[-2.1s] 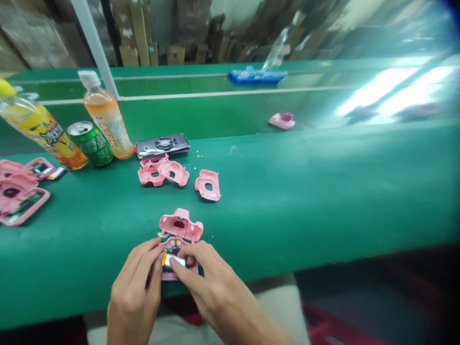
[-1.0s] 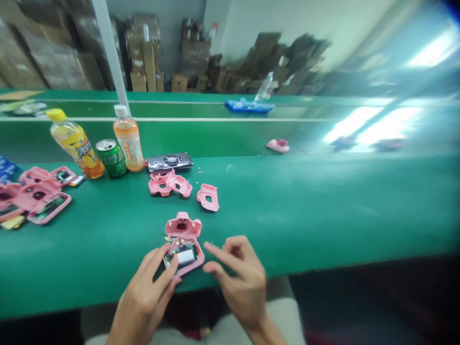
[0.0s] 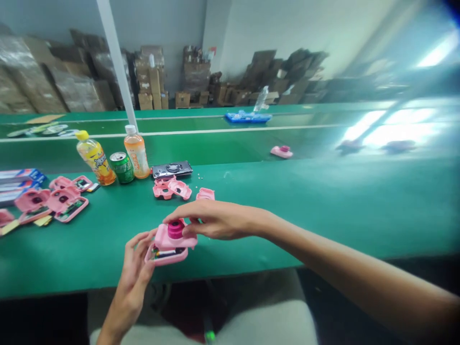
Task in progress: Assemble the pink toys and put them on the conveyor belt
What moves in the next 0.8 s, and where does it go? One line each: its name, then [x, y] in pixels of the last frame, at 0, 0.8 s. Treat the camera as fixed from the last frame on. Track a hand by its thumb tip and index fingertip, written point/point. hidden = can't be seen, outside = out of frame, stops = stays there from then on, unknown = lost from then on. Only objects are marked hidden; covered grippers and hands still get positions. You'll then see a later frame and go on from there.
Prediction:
pink toy camera: [171, 243] [162, 222]
left hand: [151, 254]/[149, 237] [148, 227]/[152, 213]
right hand: [182, 232]/[164, 228] [167, 225]/[169, 219]

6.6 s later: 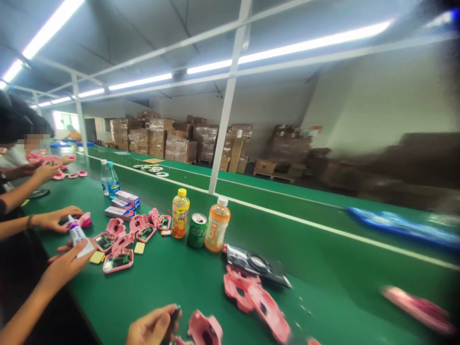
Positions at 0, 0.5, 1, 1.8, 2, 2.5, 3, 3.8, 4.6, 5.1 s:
pink toy camera: hidden hidden outside outside outside outside outside outside [177, 343] [182, 313]

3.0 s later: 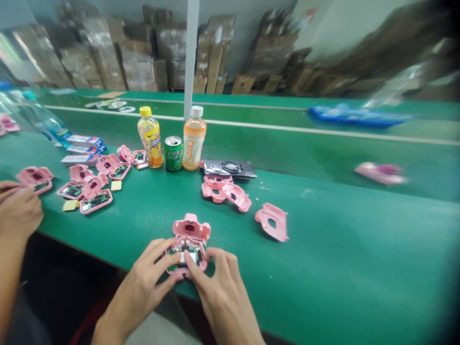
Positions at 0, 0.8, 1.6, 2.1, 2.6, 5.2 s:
pink toy camera: [189, 246] [191, 244] [161, 241] [161, 221] [173, 213] hidden
pink toy camera: [96, 196] [96, 196] [96, 196] [96, 196] [96, 196] [194, 248]
left hand: [178, 269]/[185, 256] [182, 269]/[180, 257] [132, 235]/[139, 212] [138, 217]/[155, 203] unknown

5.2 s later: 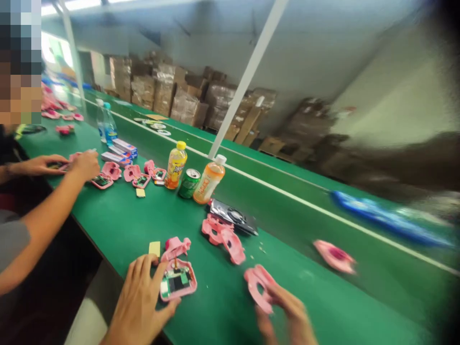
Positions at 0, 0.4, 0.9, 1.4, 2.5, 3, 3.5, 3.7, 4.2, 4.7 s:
pink toy camera: [177, 273] [188, 290] [181, 296] [181, 297] [178, 275] [178, 275] [180, 275] [181, 277] [182, 276] [186, 279]
left hand: [167, 289]/[169, 263] [164, 271]/[169, 249] [167, 265]/[166, 248] [172, 259]/[168, 254] [159, 239]/[161, 235] unknown
right hand: [263, 302]/[268, 281] [175, 241]/[176, 242] [171, 253]/[168, 255] [171, 254]/[170, 255] [197, 338]/[185, 322] unknown

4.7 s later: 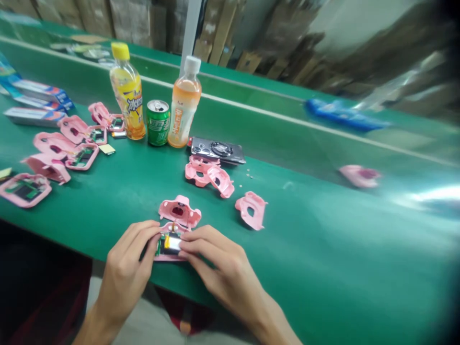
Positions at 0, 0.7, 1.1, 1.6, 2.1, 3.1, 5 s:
pink toy camera: [176, 233] [176, 230] [177, 235] [179, 233] [174, 239] [159, 211] hidden
pink toy camera: [32, 182] [32, 182] [32, 182] [32, 182] [32, 182] [32, 182] [89, 208]
left hand: [155, 236]/[164, 233] [163, 252]/[171, 236] [167, 260]/[176, 245] [167, 262]/[176, 250] [161, 270]/[157, 258] [136, 216]/[150, 194] [88, 218]/[67, 198]
right hand: [185, 251]/[178, 252] [181, 252]/[175, 248] [172, 255]/[175, 236] [174, 190]/[195, 210] [176, 217]/[193, 216] [169, 236]/[173, 222] [307, 171]/[312, 168]

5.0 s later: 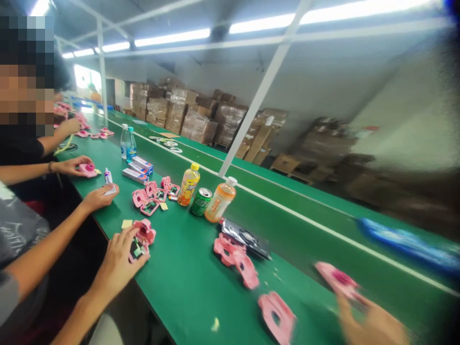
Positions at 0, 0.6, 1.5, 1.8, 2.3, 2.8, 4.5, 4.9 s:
pink toy camera: [141, 241] [230, 330] [218, 323] [218, 328] [209, 328] [214, 318] [223, 313] [228, 311]
left hand: [144, 249]/[141, 229] [204, 300]/[204, 278] [206, 291]/[205, 275] [208, 287]/[207, 276] [204, 280]/[207, 274] [204, 286]/[209, 268] [217, 322]/[225, 300] [220, 327]/[229, 319]
right hand: [332, 294]/[343, 297] [231, 298]/[222, 282] [205, 273]/[204, 277] [207, 274]/[205, 277] [208, 274]/[204, 280] [206, 275]/[201, 273] outside/[241, 337] [222, 336]/[218, 326]

